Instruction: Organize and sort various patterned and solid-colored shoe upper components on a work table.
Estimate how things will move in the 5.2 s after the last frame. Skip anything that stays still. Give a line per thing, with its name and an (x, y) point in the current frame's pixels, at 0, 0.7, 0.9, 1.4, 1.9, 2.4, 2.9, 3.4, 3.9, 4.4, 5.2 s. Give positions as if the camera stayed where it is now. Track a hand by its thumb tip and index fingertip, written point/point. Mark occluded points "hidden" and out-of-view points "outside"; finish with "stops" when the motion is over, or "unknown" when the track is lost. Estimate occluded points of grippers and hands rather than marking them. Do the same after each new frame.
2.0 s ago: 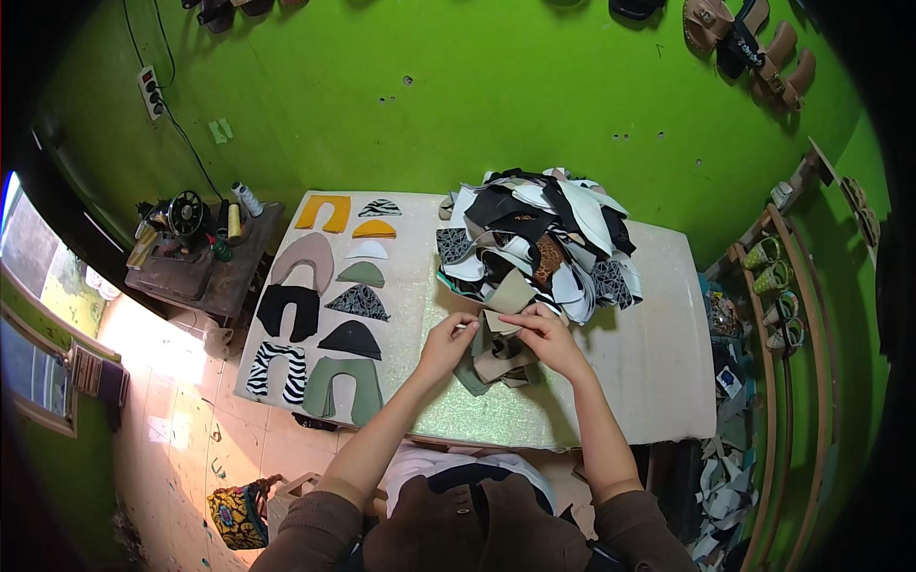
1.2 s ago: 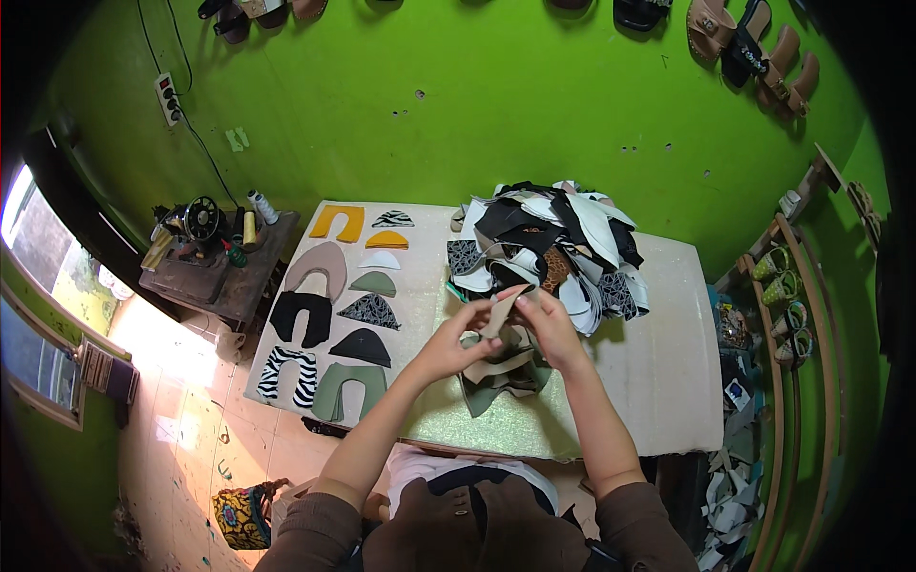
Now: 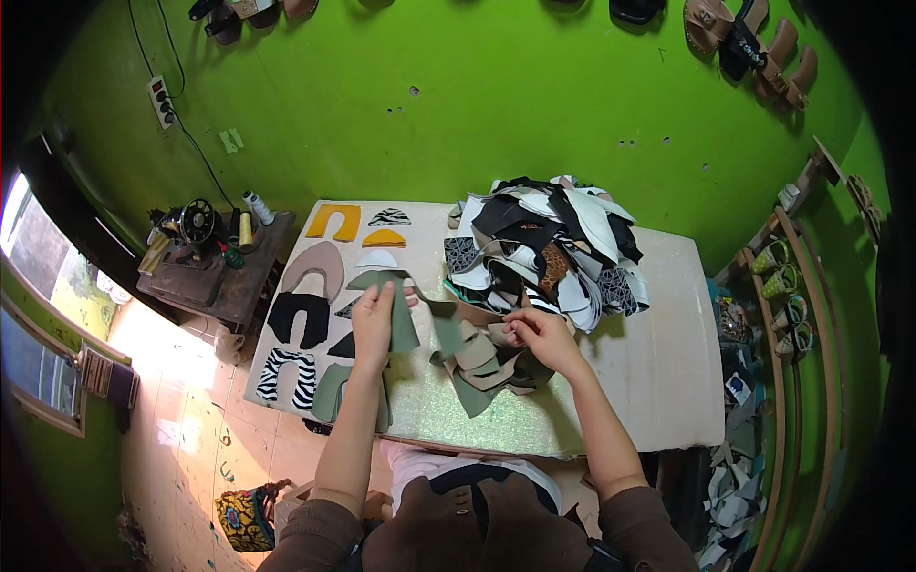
olive green U-shaped shoe upper pieces: (396, 303) (404, 329) (415, 331) (456, 316) (441, 352) (380, 362) (369, 387) (372, 388) (362, 387) (368, 388) (352, 383)
left hand: (393, 286)/(404, 282) (394, 297)/(413, 311) (402, 299)/(425, 312) (420, 304)/(452, 311) (443, 341)/(447, 343) (353, 345)/(368, 354) (343, 381)/(352, 383) (343, 385)/(346, 374) (331, 392)/(337, 375) (328, 402)/(332, 386) (347, 394)/(344, 366)
right hand: (510, 329)/(502, 323) (482, 334)/(477, 312) (488, 315)/(485, 297) (476, 301)/(465, 316) (451, 344)/(457, 309) (402, 365)/(398, 363) (394, 393)/(393, 389) (406, 391)/(410, 386) (358, 399)/(363, 393) (349, 410)/(359, 414) (363, 390)/(362, 366)

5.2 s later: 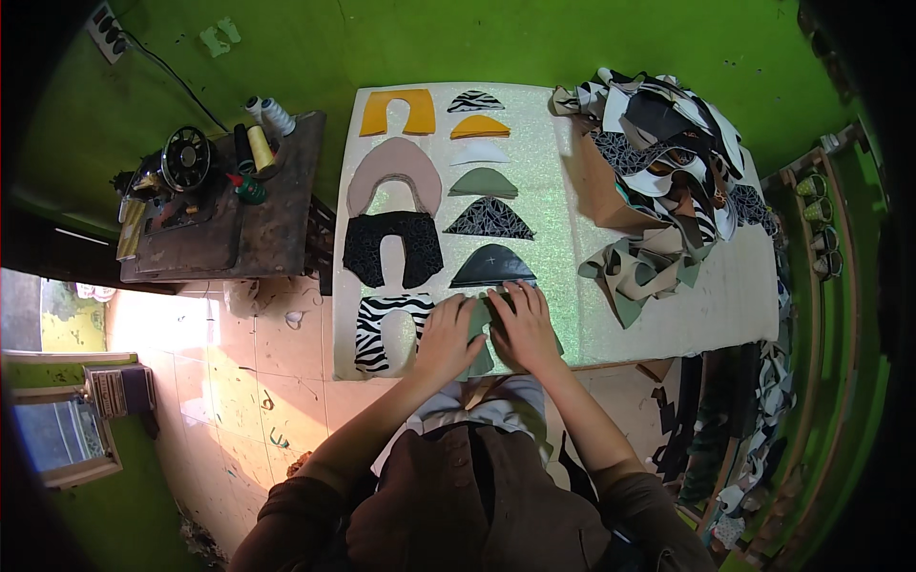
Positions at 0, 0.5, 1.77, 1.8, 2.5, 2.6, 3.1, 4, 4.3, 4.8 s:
olive green U-shaped shoe upper pieces: (487, 317) (498, 308) (498, 315) (498, 315) (499, 316) (501, 317) (507, 315) (517, 328) stops
left hand: (480, 332)/(473, 299) (485, 323)/(476, 291) (451, 347)/(444, 311) (451, 347)/(445, 312) (476, 351)/(453, 312) (475, 351)/(453, 312) (498, 355)/(493, 312) (612, 277)/(603, 238) (647, 263)/(642, 233) (658, 279)/(647, 234)
right hand: (500, 322)/(499, 294) (505, 319)/(512, 288) (545, 328)/(547, 315) (544, 327)/(546, 315) (508, 347)/(546, 314) (514, 344)/(552, 312) (538, 329)/(548, 307) (658, 258)/(651, 238) (677, 248)/(658, 241) (658, 246)/(648, 254)

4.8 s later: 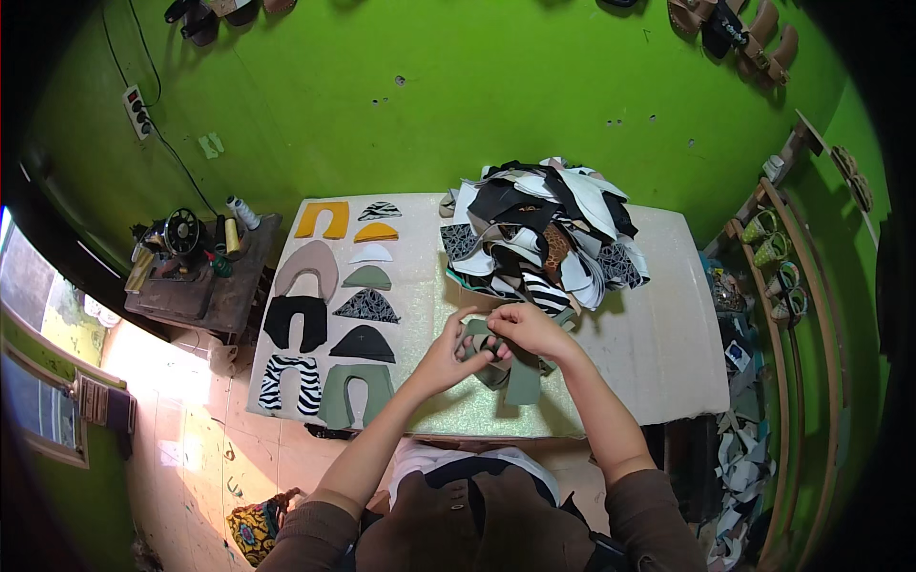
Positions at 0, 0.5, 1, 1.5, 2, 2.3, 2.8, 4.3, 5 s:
olive green U-shaped shoe upper pieces: (487, 340) (412, 336) (424, 335) (457, 346) (461, 360) (462, 356) (457, 357) (382, 354) (349, 380)
left hand: (487, 351)/(477, 310) (412, 308)/(431, 321) (413, 304)/(437, 311) (428, 310)/(463, 317) (447, 329)/(476, 336) (456, 344)/(475, 339) (446, 321)/(476, 341) (356, 353)/(379, 360) (345, 404)/(350, 388)
right hand: (489, 320)/(485, 329) (520, 355)/(503, 344) (504, 339)/(502, 331) (473, 349)/(472, 351) (476, 318)/(476, 329) (481, 308)/(474, 318) (482, 330)/(483, 315) (423, 366)/(410, 356) (392, 403)/(393, 379)

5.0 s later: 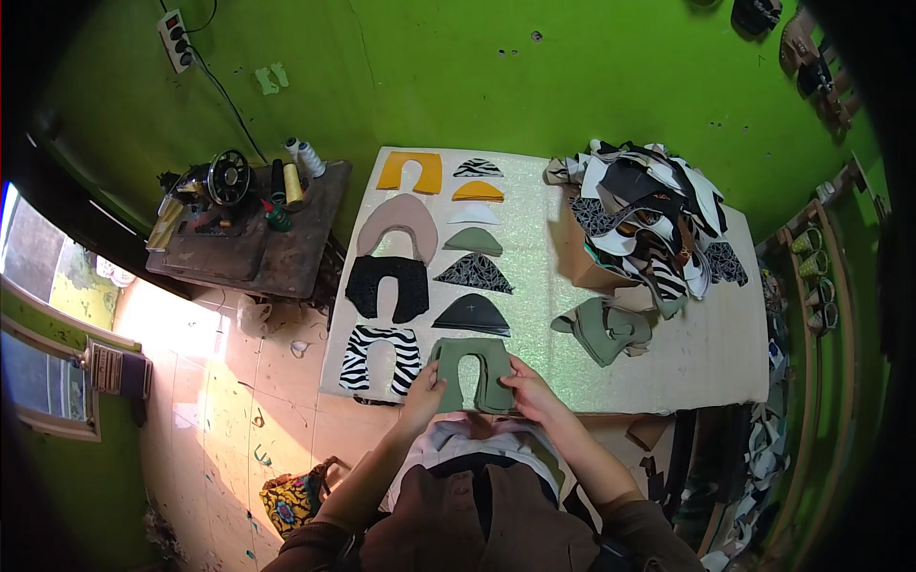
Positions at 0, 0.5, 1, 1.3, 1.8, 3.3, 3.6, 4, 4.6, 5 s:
olive green U-shaped shoe upper pieces: (472, 357) (473, 359) (471, 362) (473, 362) (471, 354) (433, 355) stops
olive green U-shaped shoe upper pieces: (598, 329) (598, 329) (598, 329) (598, 329) (598, 329) (605, 326) (613, 331) (629, 328) (604, 338) (610, 334)
left hand: (443, 379)/(444, 361) (431, 371)/(430, 354) (462, 356)/(465, 336) (464, 359)/(466, 333) (467, 372)/(465, 340) (598, 338)/(588, 315) (611, 343)/(601, 321) (629, 342)/(623, 314) (595, 303)/(609, 308) (595, 313)/(610, 313)
right hand: (500, 379)/(495, 352) (520, 366)/(522, 343) (479, 357)/(476, 333) (480, 359)/(480, 333) (474, 369)/(482, 339) (619, 334)/(615, 323) (624, 322)/(620, 314) (641, 303)/(637, 297) (631, 323)/(625, 314) (609, 338)/(617, 327)

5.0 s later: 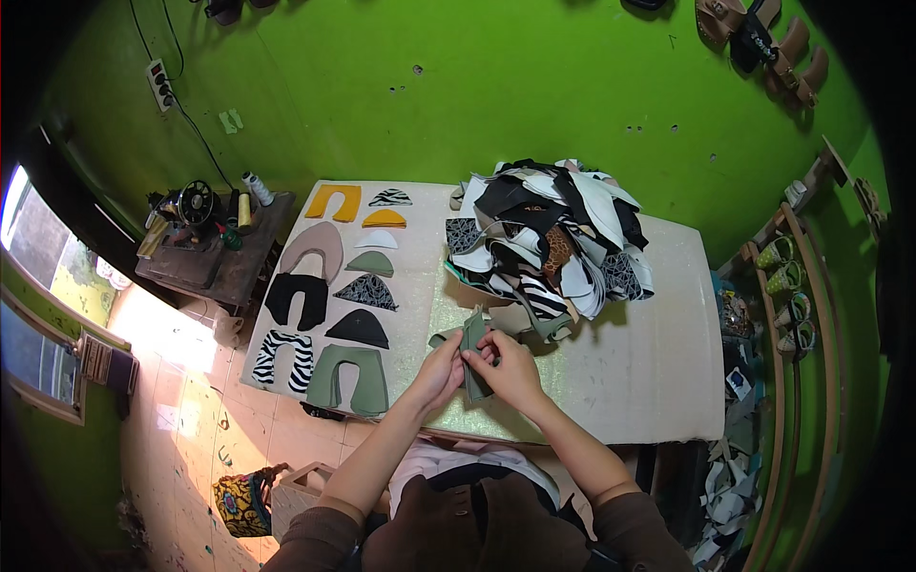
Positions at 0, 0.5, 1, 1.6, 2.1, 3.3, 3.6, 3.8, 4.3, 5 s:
olive green U-shaped shoe upper pieces: (474, 352) (476, 351) (476, 354) (476, 353) (479, 353) (394, 360) (370, 350) (363, 352) (364, 368) (364, 368)
left hand: (457, 330)/(481, 332) (457, 332)/(484, 332) (458, 331)/(482, 330) (466, 333)/(482, 328) (465, 335)/(484, 339) (391, 341)/(403, 349) (339, 326)/(358, 332) (332, 345)/(354, 347) (338, 372)/(348, 360) (361, 366)/(363, 341)
right hand: (469, 355)/(485, 345) (474, 358)/(484, 352) (477, 354)/(483, 351) (487, 348)/(493, 347) (480, 349)/(492, 349) (419, 380)/(411, 373) (399, 362)/(386, 350) (389, 361)/(375, 353) (392, 375)/(389, 366) (376, 370)/(371, 346)

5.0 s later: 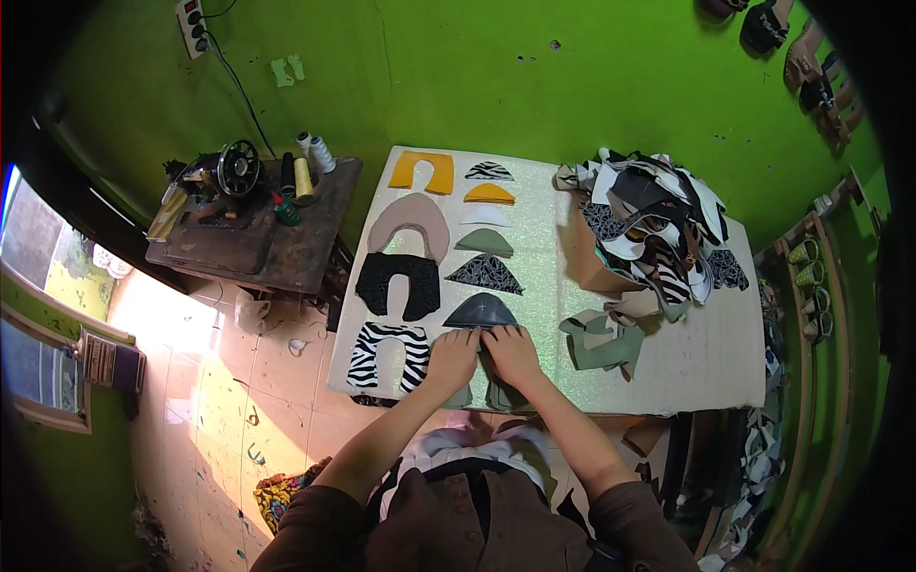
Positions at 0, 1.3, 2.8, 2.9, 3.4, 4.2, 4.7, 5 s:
olive green U-shaped shoe upper pieces: (481, 357) (482, 355) (514, 365) stops
olive green U-shaped shoe upper piece: (584, 326) (584, 326) (584, 326) (584, 326) (589, 331) (617, 330) (570, 323) (505, 334)
left hand: (473, 355)/(475, 328) (443, 374)/(438, 364) (536, 367)/(542, 345) (556, 362)/(553, 342) (581, 343)/(576, 340) (612, 324)/(608, 319) (531, 328)/(538, 325) (467, 333)/(469, 333)
right hand: (490, 357)/(484, 332) (516, 369)/(524, 360) (558, 357)/(559, 335) (580, 352)/(580, 331) (601, 341)/(592, 322) (624, 328)/(613, 326) (586, 307)/(581, 314) (533, 333)/(530, 339)

